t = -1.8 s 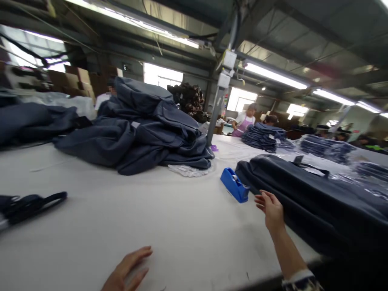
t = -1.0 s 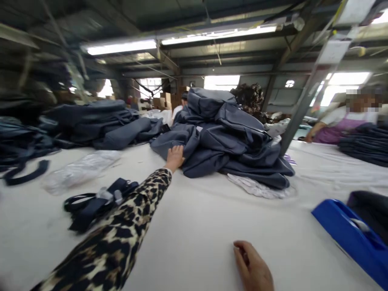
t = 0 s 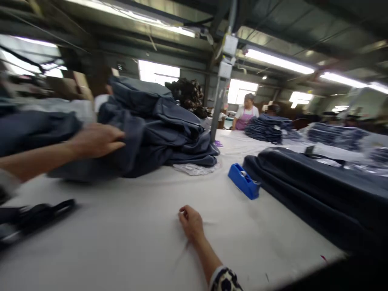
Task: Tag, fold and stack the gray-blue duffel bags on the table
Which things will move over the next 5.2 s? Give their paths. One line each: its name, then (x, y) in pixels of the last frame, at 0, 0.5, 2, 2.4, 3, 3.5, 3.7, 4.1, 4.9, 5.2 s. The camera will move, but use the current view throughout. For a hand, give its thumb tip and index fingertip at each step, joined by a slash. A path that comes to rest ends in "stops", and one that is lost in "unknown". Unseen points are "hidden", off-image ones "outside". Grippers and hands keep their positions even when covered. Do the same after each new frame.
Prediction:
gray-blue duffel bag: (109, 204) outside hidden hidden (167, 284) (142, 276) (151, 274) (147, 275) outside outside
right hand: (180, 213)/(181, 212) (237, 231)/(230, 224) unknown

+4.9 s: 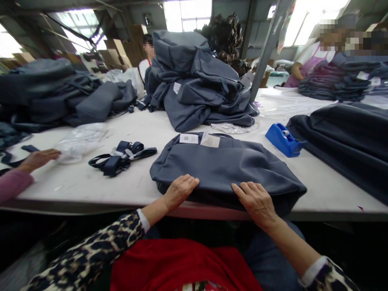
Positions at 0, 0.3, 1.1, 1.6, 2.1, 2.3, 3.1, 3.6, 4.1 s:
gray-blue duffel bag: (223, 170) (226, 169) (220, 167) (224, 168) (227, 172) (229, 172) (228, 178) (213, 177) (209, 182)
left hand: (194, 184)/(198, 183) (201, 190)/(209, 185) (209, 206)/(218, 196) (215, 211)/(218, 193) (204, 203)/(207, 197) (197, 196)/(202, 194) (231, 199)/(239, 185) (226, 203)/(234, 185) (226, 204)/(233, 184)
right hand: (243, 192)/(236, 186) (238, 188)/(235, 188) (234, 173)/(237, 175) (232, 193)/(231, 195) (228, 204)/(227, 196) (225, 206)/(226, 196) (242, 208)/(229, 201) (269, 182)/(277, 181) (291, 203)/(294, 210)

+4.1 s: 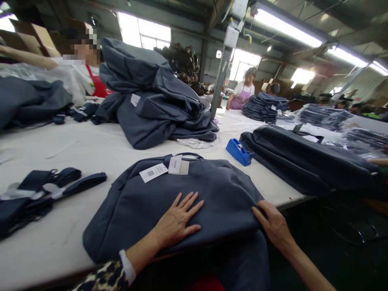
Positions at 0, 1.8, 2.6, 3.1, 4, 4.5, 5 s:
gray-blue duffel bag: (179, 206) (182, 197) (196, 200) (185, 192) (196, 199) (183, 153) (196, 157)
left hand: (199, 227)/(205, 202) (238, 227)/(246, 209) (188, 208)/(187, 186) (170, 203)/(165, 182) (150, 242)/(162, 228) (134, 212)/(124, 193) (122, 160)/(139, 160)
right hand: (252, 209)/(255, 214) (236, 163)/(238, 170) (231, 195)/(225, 182) (192, 203)/(184, 189) (181, 228)/(174, 211) (193, 149)/(197, 145) unknown

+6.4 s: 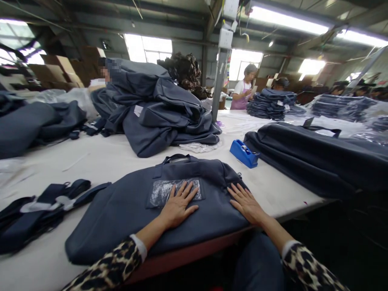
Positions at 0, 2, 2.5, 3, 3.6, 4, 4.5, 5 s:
gray-blue duffel bag: (170, 209) (157, 197) (146, 199) (152, 196) (151, 202) (162, 202) (177, 207) (179, 207)
left hand: (197, 208)/(199, 190) (156, 239)/(153, 211) (147, 229)/(148, 216) (95, 240)/(85, 225) (77, 245)/(77, 239) (60, 243)/(72, 241) (73, 248)/(66, 245) (170, 186)/(172, 179)

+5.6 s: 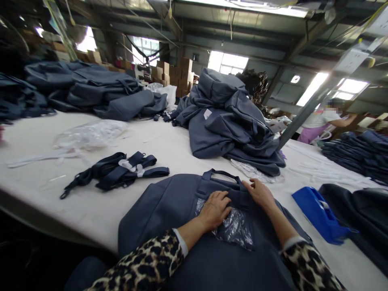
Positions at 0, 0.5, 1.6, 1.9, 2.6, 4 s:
gray-blue duffel bag: (218, 234) (221, 237) (227, 243) (225, 244) (225, 245) (227, 232)
left hand: (233, 209)/(233, 203) (232, 212)/(225, 203) (234, 206)/(223, 210) (233, 201)/(223, 206) (232, 199)/(223, 203) (225, 201)/(223, 199)
right hand: (244, 181)/(248, 181) (228, 195)/(226, 190) (216, 262)/(216, 242) (225, 217)/(222, 205) (226, 235)/(224, 234) (254, 217)/(255, 211)

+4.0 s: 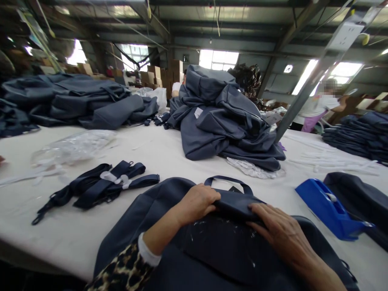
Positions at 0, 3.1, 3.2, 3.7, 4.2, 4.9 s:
gray-blue duffel bag: (221, 242) outside outside outside outside outside
left hand: (217, 206)/(215, 204) outside outside outside outside outside
right hand: (252, 222)/(252, 214) outside outside outside outside outside

